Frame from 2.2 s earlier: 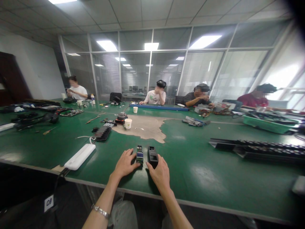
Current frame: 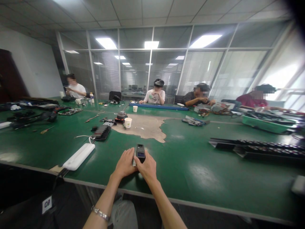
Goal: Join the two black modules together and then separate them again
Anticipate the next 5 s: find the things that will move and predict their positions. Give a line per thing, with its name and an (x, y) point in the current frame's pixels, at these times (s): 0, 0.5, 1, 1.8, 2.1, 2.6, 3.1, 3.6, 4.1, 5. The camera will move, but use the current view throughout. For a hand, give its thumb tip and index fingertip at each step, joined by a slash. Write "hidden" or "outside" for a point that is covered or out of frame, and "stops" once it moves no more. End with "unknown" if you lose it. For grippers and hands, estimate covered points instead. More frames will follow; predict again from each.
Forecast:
black hollow module housing: hidden hidden (153, 155) (153, 153) (144, 148) (141, 150) (140, 153) (141, 149) (154, 154) (152, 151)
left hand: (138, 166)/(136, 149) (141, 166)/(138, 152) (141, 165)/(139, 153) (141, 166)/(139, 153) (140, 166)/(139, 154) (138, 166)/(138, 154) (134, 164)/(136, 150) (139, 166)/(139, 153) stops

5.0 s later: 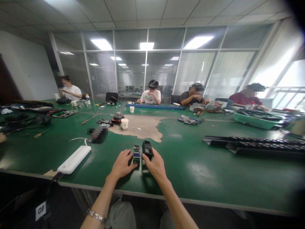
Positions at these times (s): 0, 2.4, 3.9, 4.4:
black hollow module housing: (147, 150) (151, 153) (140, 149) (137, 151)
right hand: (145, 155)/(148, 149) (148, 159)/(155, 152) (138, 153)/(141, 149) (133, 155)/(138, 154)

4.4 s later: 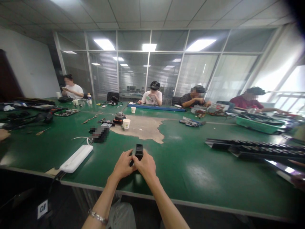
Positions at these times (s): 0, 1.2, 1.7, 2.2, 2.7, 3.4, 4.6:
black hollow module housing: (139, 152) (145, 148) (153, 157) (154, 157) (151, 154) (141, 148) (139, 155)
right hand: (136, 156)/(140, 155) (142, 154)/(147, 146) (151, 162)/(156, 154) (150, 164)/(162, 153) (149, 159)/(152, 151) (138, 153)/(141, 151) (136, 159)/(139, 155)

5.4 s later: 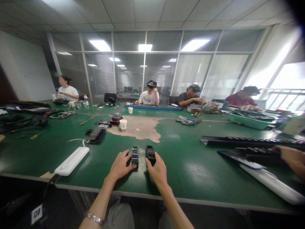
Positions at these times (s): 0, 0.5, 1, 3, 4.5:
black hollow module housing: (144, 156) (149, 157) (148, 153) hidden (141, 148)

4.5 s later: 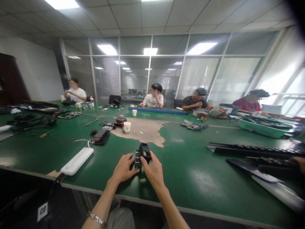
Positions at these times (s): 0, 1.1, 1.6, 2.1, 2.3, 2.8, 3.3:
black hollow module housing: (145, 152) (139, 159) (140, 157) (153, 156) (153, 159) stops
right hand: (144, 158)/(146, 151) (137, 166)/(144, 157) (138, 161)/(139, 156) (151, 162)/(157, 155) (151, 164)/(157, 157) (150, 167)/(161, 158) (150, 162)/(154, 157)

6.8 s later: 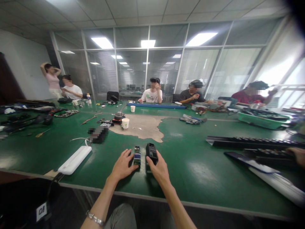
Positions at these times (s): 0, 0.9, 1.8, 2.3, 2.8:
black hollow module housing: (152, 153) (137, 154) (138, 152) (152, 155) (153, 157)
left hand: (138, 167)/(137, 155) (132, 165)/(132, 149) (135, 167)/(135, 152) (140, 167)/(136, 153) (140, 166)/(138, 153)
right hand: (149, 157)/(154, 149) (134, 160)/(139, 152) (136, 157)/(140, 149) (150, 160)/(156, 153) (149, 162)/(160, 153)

